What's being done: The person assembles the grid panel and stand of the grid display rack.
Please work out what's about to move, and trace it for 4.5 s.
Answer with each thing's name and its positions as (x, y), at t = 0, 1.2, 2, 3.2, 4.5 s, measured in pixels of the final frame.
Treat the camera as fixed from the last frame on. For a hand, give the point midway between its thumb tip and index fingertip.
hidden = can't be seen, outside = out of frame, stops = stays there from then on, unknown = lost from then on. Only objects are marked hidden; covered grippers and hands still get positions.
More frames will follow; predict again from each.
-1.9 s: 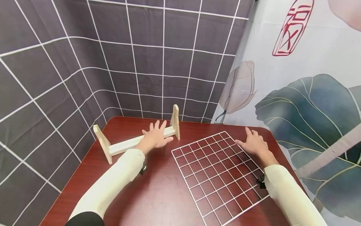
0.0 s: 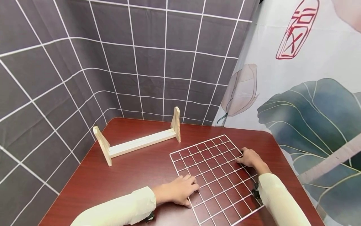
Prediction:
white wire grid panel: (215, 177) (217, 176) (217, 174) (219, 167) (220, 138)
left hand: (197, 200) (197, 196) (195, 186) (192, 180) (187, 143)
right hand: (243, 156) (246, 158) (248, 159) (252, 153) (261, 133)

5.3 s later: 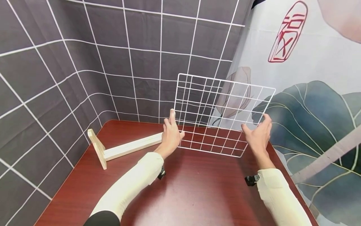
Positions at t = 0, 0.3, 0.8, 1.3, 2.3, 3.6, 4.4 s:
white wire grid panel: (217, 119) (218, 116) (216, 114) (215, 111) (217, 111) (221, 112) (223, 114)
left hand: (180, 121) (180, 119) (178, 117) (178, 116) (180, 116) (176, 121) (119, 122)
right hand: (257, 119) (258, 116) (258, 111) (244, 112) (226, 107) (232, 107) (235, 108)

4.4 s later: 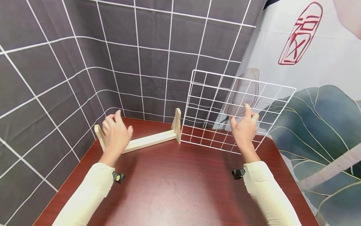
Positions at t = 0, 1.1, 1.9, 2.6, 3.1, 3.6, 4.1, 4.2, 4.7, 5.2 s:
wooden rack stand: (143, 143) (143, 142) (151, 139) (165, 137) (176, 137) (184, 137) (190, 138) (192, 138) (199, 140) (198, 140)
left hand: (126, 119) (97, 132) (108, 125) (127, 119) (141, 116) (151, 115) (160, 114) (161, 114) (168, 115) (168, 115)
right hand: (242, 110) (244, 111) (241, 111) (238, 111) (237, 110) (236, 110) (236, 111) (236, 110) (236, 110) (238, 103)

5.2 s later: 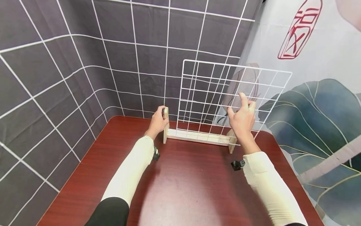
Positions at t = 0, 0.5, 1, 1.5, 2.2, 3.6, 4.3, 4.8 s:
white wire grid panel: (225, 107) (224, 90) (221, 80) (216, 76) (216, 79) (213, 86) stops
right hand: (237, 99) (237, 82) (232, 69) (227, 65) (227, 68) (223, 75) stops

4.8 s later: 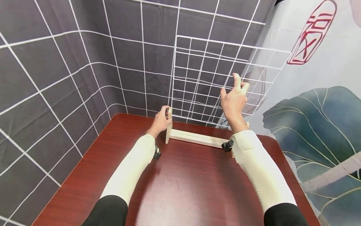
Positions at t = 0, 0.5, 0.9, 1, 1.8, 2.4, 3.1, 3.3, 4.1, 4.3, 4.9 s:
white wire grid panel: (220, 89) (218, 94) (217, 94) (217, 94) (217, 94) (217, 95) (217, 94) (217, 95) (216, 94) (216, 95) (215, 97)
left hand: (171, 113) (172, 114) (172, 107) (172, 103) (180, 73) (183, 66) (182, 65) (182, 65) (181, 65) (182, 65) (181, 68)
right hand: (231, 79) (229, 83) (229, 85) (228, 84) (229, 85) (229, 85) (229, 85) (230, 86) (269, 76) stops

